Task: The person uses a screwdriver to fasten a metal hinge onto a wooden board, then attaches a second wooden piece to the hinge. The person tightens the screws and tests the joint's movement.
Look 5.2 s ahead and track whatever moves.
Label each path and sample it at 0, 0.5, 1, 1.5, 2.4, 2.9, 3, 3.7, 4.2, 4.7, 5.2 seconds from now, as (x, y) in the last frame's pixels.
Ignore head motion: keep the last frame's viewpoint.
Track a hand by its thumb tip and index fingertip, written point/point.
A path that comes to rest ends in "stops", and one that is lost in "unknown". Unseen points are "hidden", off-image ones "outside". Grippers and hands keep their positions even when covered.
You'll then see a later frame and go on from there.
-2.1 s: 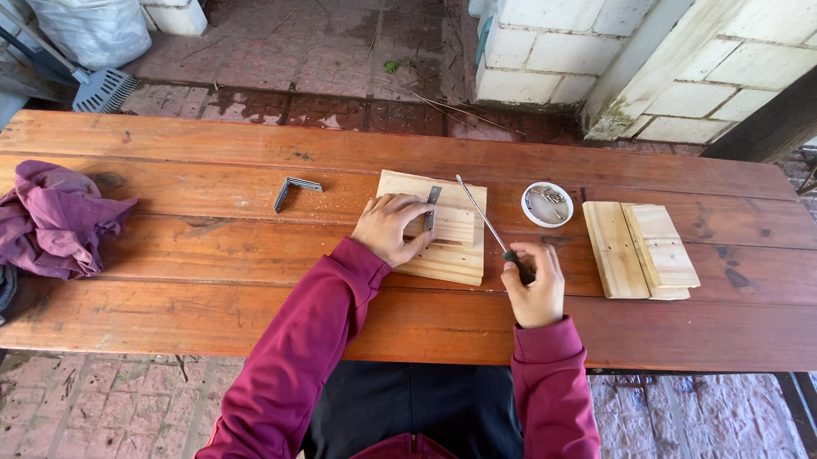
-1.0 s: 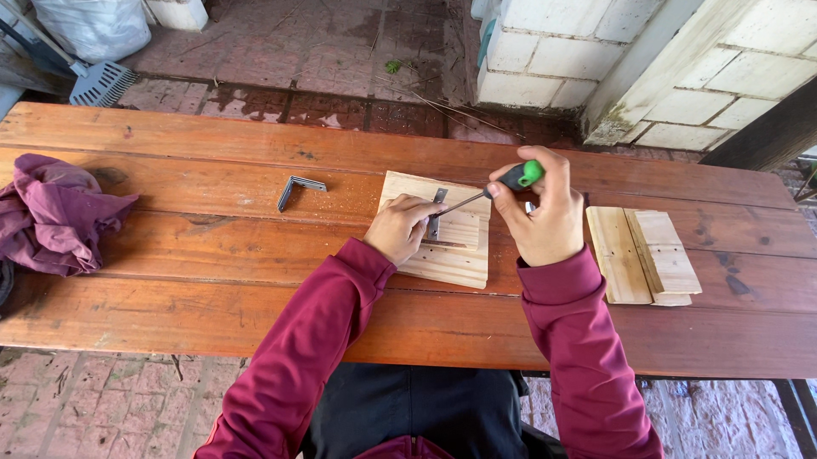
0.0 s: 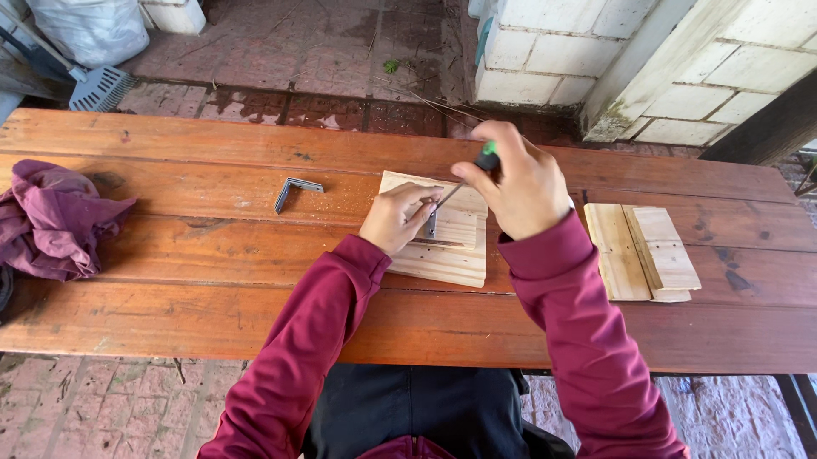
green and black screwdriver: (465, 180) (431, 166) (442, 175) (436, 192) (435, 194) (441, 179) (437, 182) (463, 180) (514, 206) (505, 223) (503, 197)
left hand: (429, 204)/(446, 193) (438, 205)/(438, 200) (439, 207)/(439, 200) (439, 211)/(436, 200) (438, 211)/(438, 204) (438, 210)/(440, 205) (438, 211)/(439, 206) (428, 213)/(437, 199) (431, 208)/(435, 186) (427, 207)/(429, 198) (413, 210)/(423, 183)
right hand: (466, 163)/(484, 125) (403, 148)/(435, 140) (442, 170)/(450, 162) (437, 162)/(441, 157) (440, 164)/(444, 151) (450, 171)/(452, 163) (450, 157)/(453, 157) (465, 160)/(485, 158) (521, 221)/(525, 209) (505, 239)/(520, 228) (560, 150)/(568, 136)

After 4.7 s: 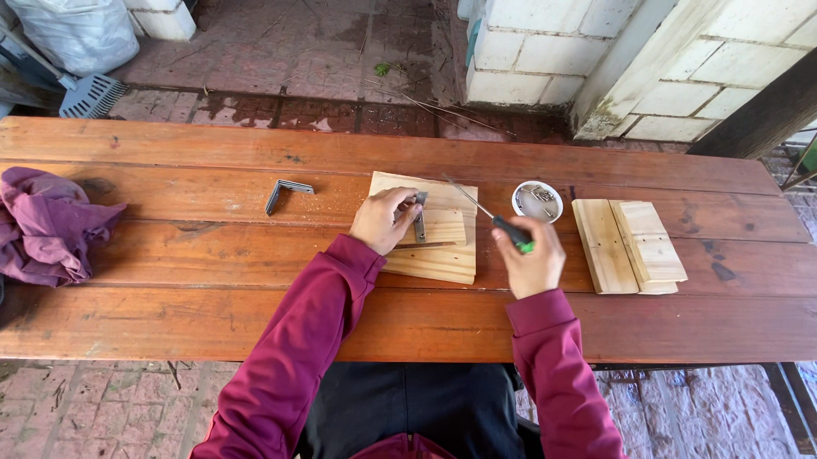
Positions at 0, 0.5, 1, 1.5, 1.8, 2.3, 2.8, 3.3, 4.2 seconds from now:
green and black screwdriver: (494, 219) (488, 191) (450, 191) (439, 203) (437, 199) (421, 199) (417, 202) (412, 176) (421, 178)
left hand: (418, 205)/(419, 196) (404, 208)/(412, 182) (417, 222)/(429, 210) (425, 227)/(435, 219) (425, 225)/(433, 220) (424, 225)/(430, 224) (423, 226)/(429, 225) (426, 227)/(428, 228) (426, 212)/(432, 204)
right hand: (495, 235)/(509, 224) (542, 144)/(548, 130) (471, 141)/(471, 128) (459, 145)/(441, 152) (458, 138)/(436, 150) (418, 130)/(408, 161) (405, 131)/(400, 164) (404, 128)/(399, 169) (436, 132)/(396, 138)

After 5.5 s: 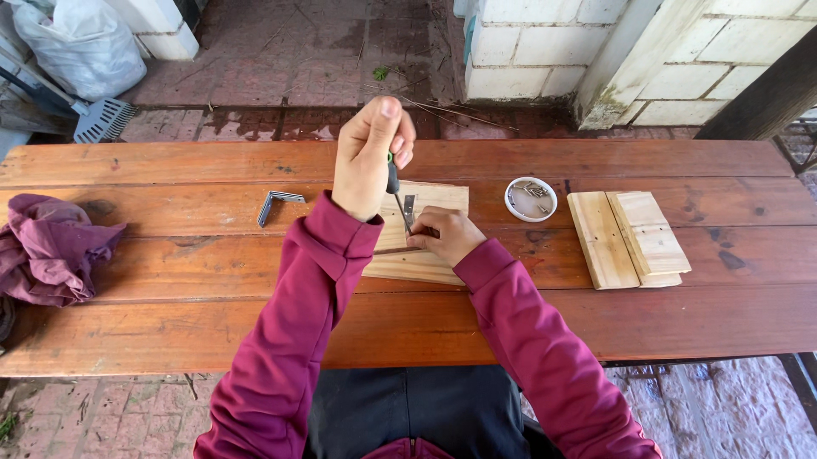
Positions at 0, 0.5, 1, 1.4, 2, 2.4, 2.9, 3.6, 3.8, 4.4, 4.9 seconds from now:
green and black screwdriver: (396, 193) (401, 213) (398, 199) (396, 188) (382, 188) (412, 192) (404, 126) (414, 190) (402, 187) stops
left hand: (393, 105)/(421, 133) (362, 109)/(385, 146) (377, 100)/(399, 151) (378, 90)/(383, 144) (343, 118)/(368, 138) (409, 98)/(421, 130) (419, 94)/(414, 132) (417, 95)/(417, 132) (392, 97)/(401, 129) (406, 115)/(404, 151) (401, 122)/(389, 153)

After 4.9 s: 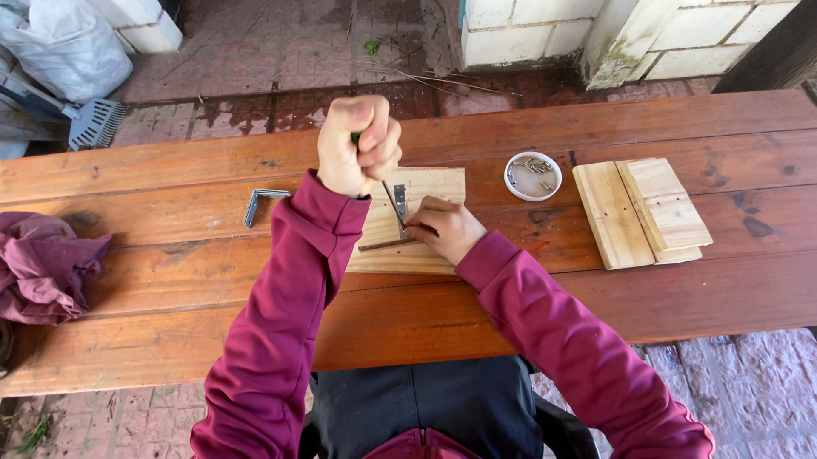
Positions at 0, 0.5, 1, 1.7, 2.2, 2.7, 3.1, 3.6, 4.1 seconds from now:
green and black screwdriver: (384, 184) (382, 185) (409, 188) (350, 183) (365, 191) (378, 194) (388, 197) (348, 184) (490, 199)
metal angle bracket: (401, 208) (398, 210) (403, 221) (401, 211) (401, 211) (405, 228) (400, 214) (401, 210) (398, 216)
left hand: (371, 110)/(363, 145) (358, 94)/(377, 132) (429, 112)/(415, 152) (293, 129)/(307, 162) (324, 135)/(335, 170) (419, 131)/(420, 167) (385, 133)/(373, 165) (288, 139)/(296, 174) (390, 250)/(378, 212)
right hand: (403, 227)/(409, 226) (400, 231)/(405, 229) (403, 233)/(409, 229) (405, 214)/(403, 208) (404, 213)/(401, 207) (406, 214)/(406, 211) (404, 215)/(404, 211) (398, 207)/(403, 204) (499, 237)/(493, 222)

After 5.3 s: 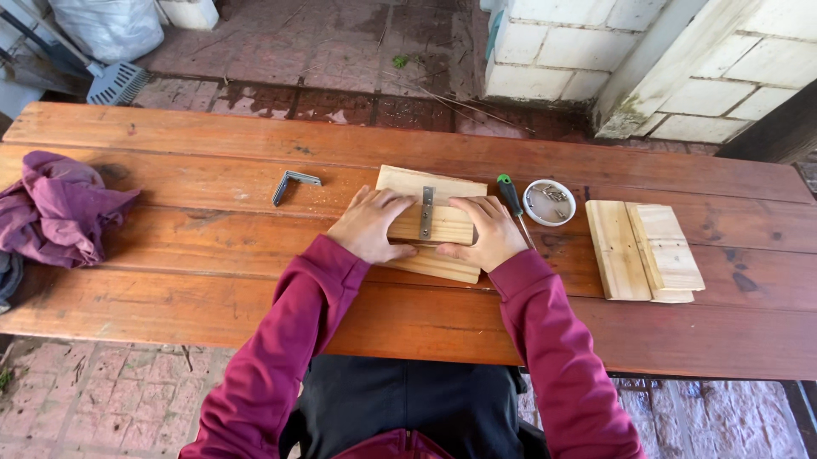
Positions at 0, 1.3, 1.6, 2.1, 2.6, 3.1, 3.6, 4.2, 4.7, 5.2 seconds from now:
small narrow wooden board: (429, 223) (442, 200) (429, 195) (407, 182) (409, 187) (411, 180) (445, 165) (433, 164) stops
metal angle bracket: (426, 213) hidden (452, 205) (417, 207) (417, 204) (411, 204) (433, 186) stops
wide wooden board with holes: (430, 252) (430, 252) (430, 252) (430, 252) (430, 252) (430, 252) (427, 228) stops
left hand: (416, 250)/(414, 197) (399, 193)/(375, 176) (437, 241)/(411, 179) (401, 211)/(400, 178) (396, 205)/(393, 173) (384, 206)/(383, 181) (416, 166)/(419, 144) (411, 169)/(413, 149) stops
right hand: (439, 250)/(449, 197) (482, 203)/(472, 218) (439, 226)/(445, 211) (443, 228)/(437, 215) (440, 233)/(438, 217) (437, 238)/(430, 221) (460, 217)/(457, 214) (438, 235)/(433, 217) (473, 214)/(465, 206) (439, 239)/(432, 222)

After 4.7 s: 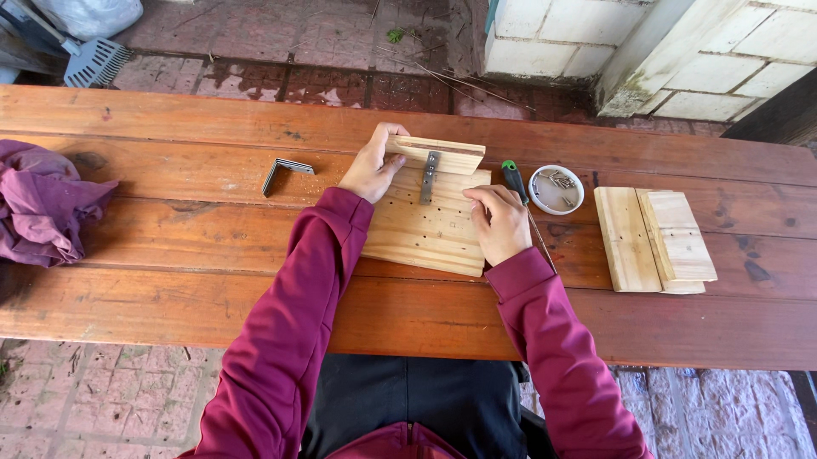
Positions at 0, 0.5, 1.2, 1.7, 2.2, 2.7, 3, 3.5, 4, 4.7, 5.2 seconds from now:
small narrow wooden board: (437, 154) (440, 155) (440, 157) (440, 156) (440, 157) (436, 158) (432, 163) (424, 170) stops
metal angle bracket: (429, 177) (430, 177) (433, 179) (433, 176) (433, 179) (430, 178) (429, 185) (424, 191) stops
left hand: (404, 158)/(408, 137) (405, 158)/(408, 134) (405, 154)/(414, 118) (404, 153)/(413, 116) (403, 155)/(410, 128) (404, 161)/(404, 138) (401, 174)/(394, 157) (405, 173)/(395, 169) (404, 181)/(402, 172) (407, 186)/(390, 184) (405, 193)/(392, 186)
right hand: (475, 203)/(466, 194) (439, 230)/(431, 211) (495, 202)/(482, 167) (479, 199)/(465, 187) (439, 231)/(429, 213) (442, 228)/(430, 211) (442, 232)/(432, 212) (440, 237)/(433, 221) (439, 235)/(432, 220) (440, 232)/(433, 222) (443, 229)/(435, 223)

